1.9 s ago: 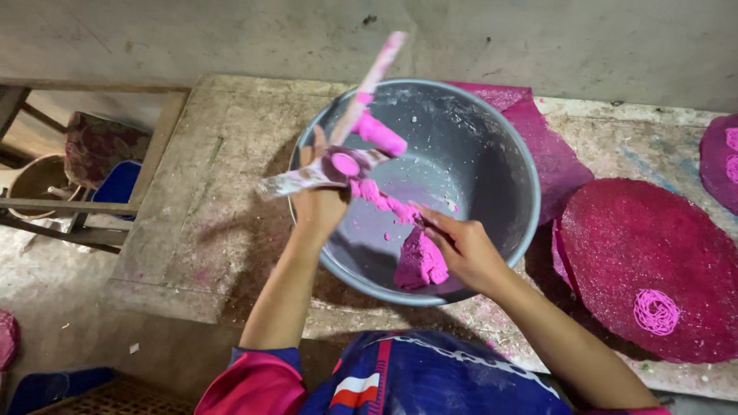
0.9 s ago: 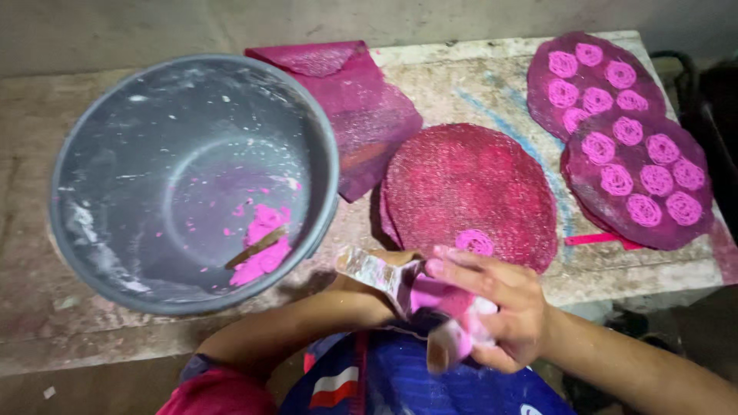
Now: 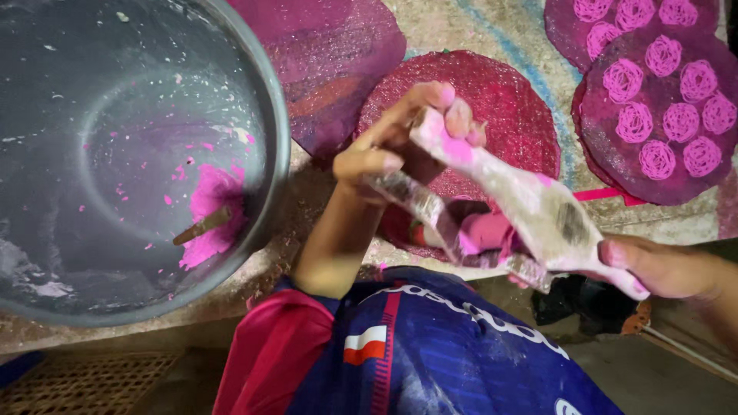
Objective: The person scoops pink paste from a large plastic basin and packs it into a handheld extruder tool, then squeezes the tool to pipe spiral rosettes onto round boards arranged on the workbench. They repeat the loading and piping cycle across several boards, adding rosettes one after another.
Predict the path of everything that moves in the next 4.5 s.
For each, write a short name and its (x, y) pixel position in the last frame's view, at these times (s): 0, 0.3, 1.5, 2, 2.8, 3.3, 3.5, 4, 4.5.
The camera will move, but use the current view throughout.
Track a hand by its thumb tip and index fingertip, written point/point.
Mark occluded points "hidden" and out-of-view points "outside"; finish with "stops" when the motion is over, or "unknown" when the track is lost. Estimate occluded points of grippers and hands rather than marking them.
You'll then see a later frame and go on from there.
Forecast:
wooden lever dough press: (513, 219) (487, 180) (481, 157) (495, 149) (458, 115) (453, 98) (449, 95) (484, 71) (472, 65)
left hand: (379, 169)/(441, 105) (360, 117)/(393, 85) (416, 99)/(426, 71) (393, 178)/(393, 140) (335, 33)/(363, 34) (341, 16)/(367, 21) (342, 18)/(385, 17) (380, 105)/(377, 68) outside
right hand: (599, 248)/(563, 261) (565, 207)/(541, 220) (550, 191)/(515, 207) (560, 193)/(514, 198) (517, 130)/(506, 172) (513, 120)/(508, 152) (508, 118)/(496, 140) (538, 102)/(504, 126) (524, 87)/(509, 121)

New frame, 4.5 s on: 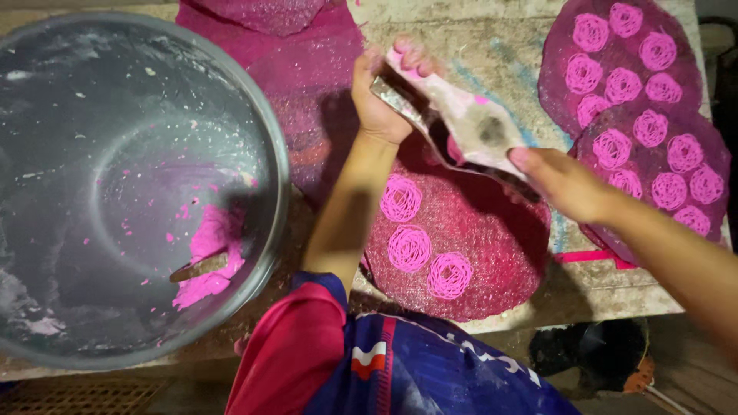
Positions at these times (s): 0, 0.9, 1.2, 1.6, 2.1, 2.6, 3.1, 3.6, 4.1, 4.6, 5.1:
wooden lever dough press: (467, 131) (470, 109) (471, 106) (483, 145) (501, 130) (509, 127) (521, 111) (498, 155) (460, 182) (474, 169) (479, 150)
left hand: (369, 43)/(398, 51) (382, 26)/(418, 31) (405, 83)/(436, 104) (394, 79)/(434, 66) (419, 37)/(441, 65) (422, 40)/(445, 65) (474, 71)/(501, 108) (414, 95)/(449, 100) (379, 107)/(394, 130) (392, 104)/(403, 126) (429, 135)/(446, 153)
right hand: (516, 154)/(503, 181) (519, 135)/(521, 162) (514, 135)/(510, 162) (537, 166)/(513, 202) (543, 158)/(537, 193) (551, 152)/(551, 191) (563, 141)/(561, 166) (550, 183)/(533, 218) (505, 203)/(502, 213) (516, 195)/(523, 197) (518, 185)/(524, 198)

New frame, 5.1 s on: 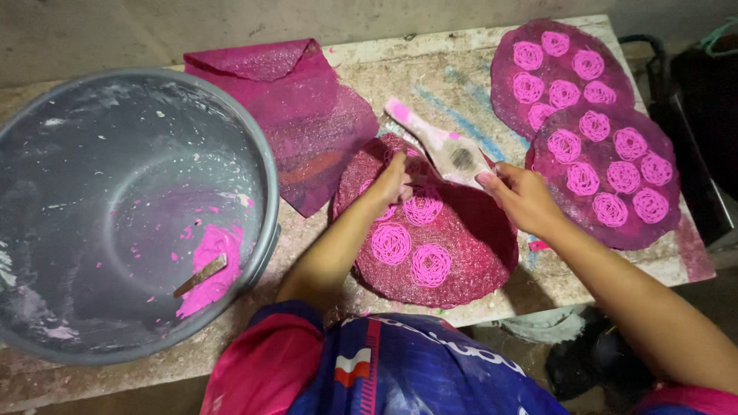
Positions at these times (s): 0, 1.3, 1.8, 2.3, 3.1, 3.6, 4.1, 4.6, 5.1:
wooden lever dough press: (447, 153) (50, 343) (137, 229) (98, 259) (74, 251) (161, 254) (136, 237) (61, 225) (54, 197)
flat dough spatula: (201, 276) hidden (205, 280) (197, 285) (181, 294) (138, 288) (86, 281) (21, 273) (110, 218)
left hand: (405, 149)/(423, 165) outside (152, 269)/(147, 263) (125, 282)/(97, 259) (107, 263)/(65, 229) (173, 263)/(185, 231) (151, 249)/(141, 211) (91, 229)/(77, 201) (96, 218)/(3, 176)
right hand: (484, 178)/(494, 192) (233, 297)/(227, 274) (270, 261)/(265, 230) (269, 228)/(277, 228) (270, 270)/(268, 266) (174, 293)/(142, 276) (138, 284)/(108, 259) (180, 266)/(156, 246) (203, 236)/(189, 212)

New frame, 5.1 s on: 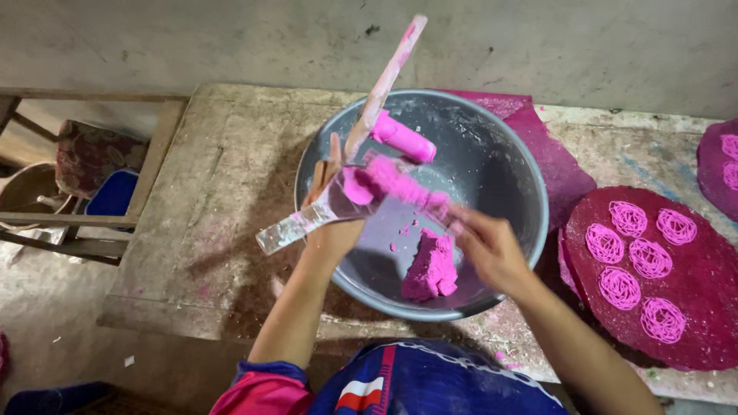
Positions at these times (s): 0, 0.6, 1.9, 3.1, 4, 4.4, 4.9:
wooden lever dough press: (355, 167) (360, 153) outside outside (733, 323) (709, 262) (712, 261)
flat dough spatula: (415, 194) (446, 254) (433, 231) stops
left hand: (375, 192)/(331, 142) (366, 195)/(362, 189) (696, 242)/outside (705, 222)/(719, 235) (683, 209)/(737, 227) (638, 170)/(661, 194) (631, 169)/(655, 194)
right hand: (450, 231)/(440, 208) (452, 244)/(453, 225) outside outside outside/(729, 387) outside/(733, 335) outside

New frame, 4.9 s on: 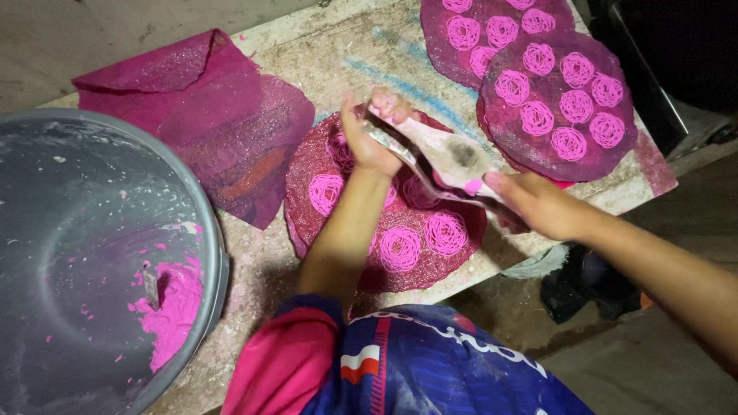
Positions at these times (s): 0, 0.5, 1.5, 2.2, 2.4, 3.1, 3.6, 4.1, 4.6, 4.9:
wooden lever dough press: (444, 157) (453, 139) (457, 121) (461, 99) (467, 98) (559, 209) (499, 228) (524, 233) stops
round dark red mesh mat: (386, 198) (386, 198) (386, 198) (386, 198) (386, 198) (386, 198) (386, 198) (377, 198) (469, 189) (581, 157)
left hand: (343, 91)/(373, 110) (410, 115)/(430, 137) (368, 65)/(388, 88) (377, 52)/(412, 54) (417, 74)/(447, 107) (283, 202)/(281, 188) (304, 208)/(287, 194) (300, 199)/(274, 178) (388, 142)/(368, 104) (521, 106)/(506, 72)
right hand: (492, 176)/(494, 211) (499, 161)/(498, 186) (500, 140)/(503, 159) (503, 124)/(506, 141) (505, 125)/(506, 141) (550, 244)/(554, 248) (497, 235)/(517, 223) (451, 151)/(463, 152) (549, 152)/(555, 151) (680, 136)/(684, 139)

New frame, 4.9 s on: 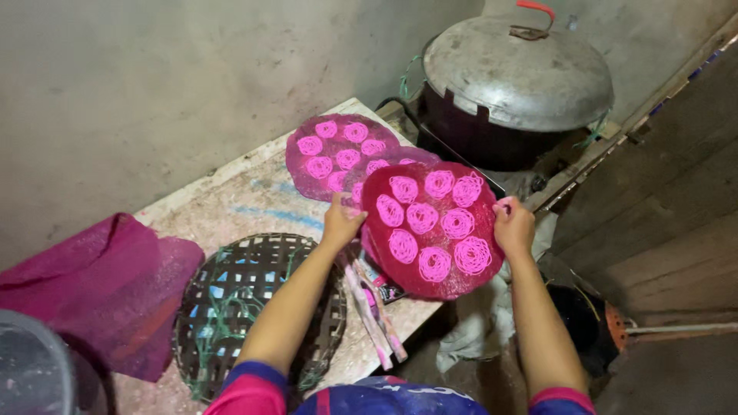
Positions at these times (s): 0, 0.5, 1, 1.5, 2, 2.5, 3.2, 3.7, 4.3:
wooden lever dough press: (371, 305) (371, 305) (382, 296) (409, 266) (409, 244) (410, 223) (389, 237) (321, 266) outside
round dark red mesh mat: (432, 229) (449, 216) stops
round purple mesh mat with orange streak: (138, 302) (138, 302) (164, 294) (153, 290) (129, 267) (259, 182) (286, 291) (294, 292) (262, 307)
left hand: (373, 205)/(352, 184) (209, 238)/(187, 229) (230, 337)/(205, 296) (214, 316)/(203, 295) (138, 258)/(135, 263) (190, 250)/(199, 245) (310, 362)/(291, 342) (339, 374)/(318, 350) outside
right hand: (492, 195)/(496, 196) (422, 315)/(438, 269) (406, 309)/(428, 254) (405, 273)/(434, 224) (382, 240)/(403, 194) (411, 250)/(432, 208) (430, 291)/(445, 242) (399, 293)/(384, 271) outside

